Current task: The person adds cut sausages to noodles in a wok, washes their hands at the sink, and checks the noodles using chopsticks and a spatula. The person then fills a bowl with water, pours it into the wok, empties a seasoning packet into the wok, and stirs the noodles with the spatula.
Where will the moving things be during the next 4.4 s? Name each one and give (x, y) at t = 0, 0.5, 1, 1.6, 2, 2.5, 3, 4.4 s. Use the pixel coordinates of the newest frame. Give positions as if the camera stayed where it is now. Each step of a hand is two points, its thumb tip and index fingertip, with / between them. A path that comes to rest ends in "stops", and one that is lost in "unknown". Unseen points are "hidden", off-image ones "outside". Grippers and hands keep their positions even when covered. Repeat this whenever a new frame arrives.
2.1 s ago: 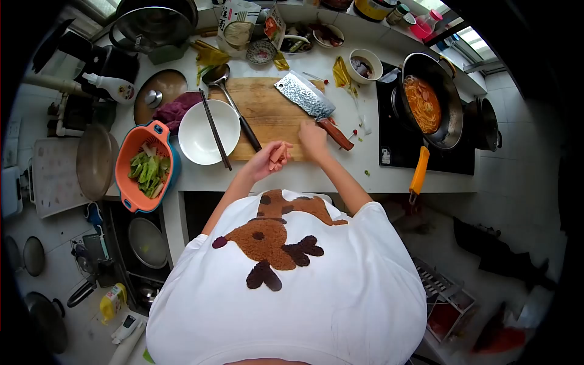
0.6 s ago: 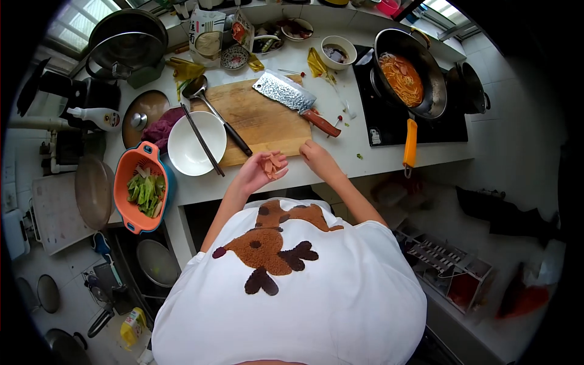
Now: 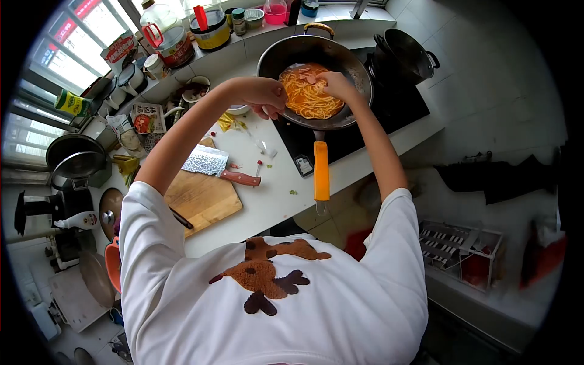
pink sausage slices: (272, 103) (308, 80) stops
left hand: (284, 107)/(282, 103) (305, 74)/(308, 71) (318, 69)/(309, 59) (119, 288)/(122, 281) (161, 362)/(153, 354) (147, 348)/(144, 344) (144, 343)/(144, 339) (237, 264)/(237, 256)
right hand: (323, 86)/(318, 77) (356, 98)/(354, 96) (330, 77)/(328, 74) (117, 279)/(112, 277) (144, 353)/(133, 353) (145, 351)/(140, 346) (145, 341)/(151, 344) (319, 225)/(327, 220)

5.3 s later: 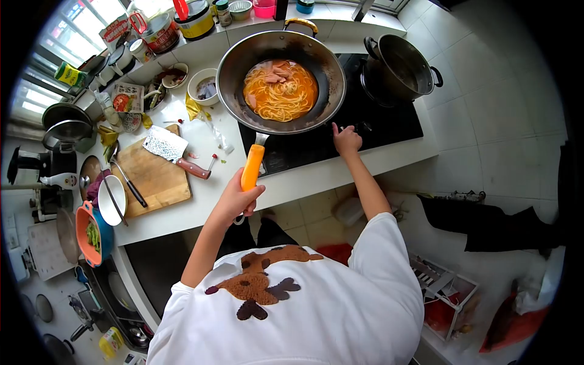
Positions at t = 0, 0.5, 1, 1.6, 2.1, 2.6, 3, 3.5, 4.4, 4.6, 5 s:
wok with orange handle: (281, 82) (282, 82) (283, 85) (281, 86) (280, 85) (280, 85) (279, 85) (277, 85) (268, 83) stops
metal spatula with black handle: (124, 174) (124, 174) (124, 174) (124, 174) (124, 174) (124, 174) (124, 174) (124, 174) (127, 170) (125, 168) (153, 155)
left hand: (264, 186)/(259, 174) (263, 185)/(257, 174) (262, 185)/(257, 174) (263, 185)/(258, 175) (263, 185)/(258, 174) (263, 185)/(258, 174) (263, 186)/(258, 174) (254, 175)/(256, 175) (141, 188)/(147, 198) (130, 191)/(137, 202) (158, 220)/(164, 226)
right hand: (334, 122)/(348, 131) (335, 130)/(348, 126) (336, 133)/(346, 125) (335, 132)/(345, 123) (335, 133)/(345, 123) (335, 131)/(345, 123) (334, 130)/(346, 124) (333, 129)/(348, 124) (153, 220)/(157, 216) (144, 224)/(150, 220) (140, 203)/(144, 200)

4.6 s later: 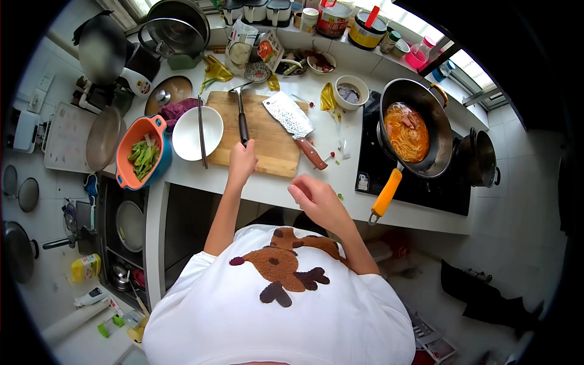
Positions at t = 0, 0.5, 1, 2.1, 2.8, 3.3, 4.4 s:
metal spatula with black handle: (241, 111) (321, 126) (463, 160) (464, 189) (447, 156) (456, 168) (449, 149)
left hand: (251, 138)/(252, 152) (315, 188)/(310, 197) (396, 196)/(388, 192) (395, 203)/(391, 195) stops
right hand: (292, 184)/(292, 183) (305, 162)/(300, 161) (466, 182)/(470, 177) (476, 221)/(477, 207) (454, 185)/(456, 173) (462, 196)/(464, 183) (464, 174)/(464, 161)

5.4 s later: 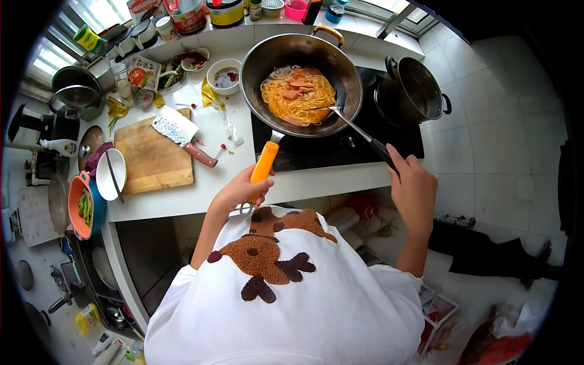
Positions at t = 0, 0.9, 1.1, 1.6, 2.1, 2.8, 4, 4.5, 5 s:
metal spatula with black handle: (356, 128) (328, 134) (326, 112) (328, 105) (332, 99) (309, 77) (340, 122) (329, 101) (339, 105)
right hand: (394, 166)/(392, 145) (369, 165)/(363, 146) (364, 143)/(358, 125) (361, 135)/(357, 119) (362, 131)/(360, 115) (340, 100)/(337, 82) (378, 153)/(375, 134) (360, 134)/(360, 116) (368, 141)/(363, 140)

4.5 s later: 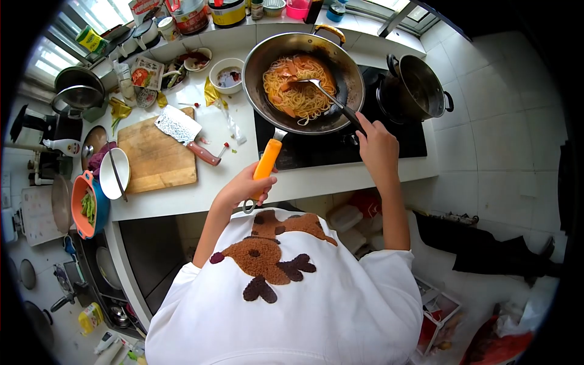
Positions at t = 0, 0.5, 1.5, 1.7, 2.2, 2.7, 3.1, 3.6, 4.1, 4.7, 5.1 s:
metal spatula with black handle: (331, 98) (341, 102) (315, 104) (318, 108) (360, 109) (369, 109) (362, 115) (334, 115) (188, 176) (94, 232) (81, 225)
pair of dark chopsticks: (117, 173) (117, 173) (117, 173) (117, 173) (117, 173) (117, 173) (117, 173) (117, 173) (117, 173) (117, 173) (106, 177)
left hand: (277, 177)/(276, 170) (263, 174)/(266, 175) (273, 194)/(265, 176) (271, 194)/(264, 177) (272, 197)/(268, 188) (271, 193)/(270, 188) (271, 187)/(268, 184) (249, 177)/(251, 170) (214, 208)/(226, 203) (112, 250)/(117, 248) (94, 251)/(99, 249)
right hand: (363, 130)/(362, 113) (371, 138)/(366, 137) (343, 128)/(348, 132) (346, 133)/(352, 136) (390, 145)/(392, 147) (403, 142)/(404, 144) (400, 139)/(399, 143) (366, 161)/(357, 159) (225, 229)/(217, 222) (125, 186)/(119, 183) (106, 179)/(110, 177)

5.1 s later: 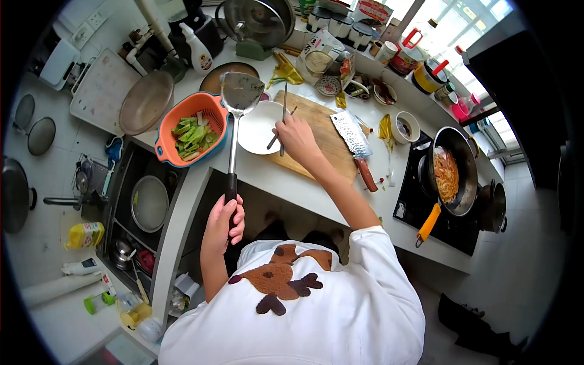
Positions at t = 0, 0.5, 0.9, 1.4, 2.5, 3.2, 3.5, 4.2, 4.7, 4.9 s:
metal spatula with black handle: (234, 155) (416, 158) (454, 185) (454, 186) (459, 192) (464, 197) (469, 201) (474, 215) (419, 276) (403, 276)
pair of dark chopsticks: (283, 128) (486, 216) (477, 213) (471, 210) (472, 210) (494, 212) (507, 209) (495, 209) (480, 255) (479, 267)
left hand: (234, 198)/(241, 200) (389, 199)/(386, 200) (441, 214)/(437, 215) (445, 216)/(440, 216) (449, 216)/(445, 217) (454, 207)/(452, 212) (458, 206)/(457, 212) (473, 260)/(464, 249) (401, 350)/(411, 312) (387, 363)/(386, 325)
right hand: (280, 130)/(285, 132) (494, 212)/(488, 211) (479, 204)/(477, 208) (470, 205)/(470, 206) (470, 205)/(473, 210) (493, 215)/(493, 217) (511, 220)/(507, 217) (516, 226)/(508, 225) (512, 218)/(507, 226) (510, 220)/(505, 229)

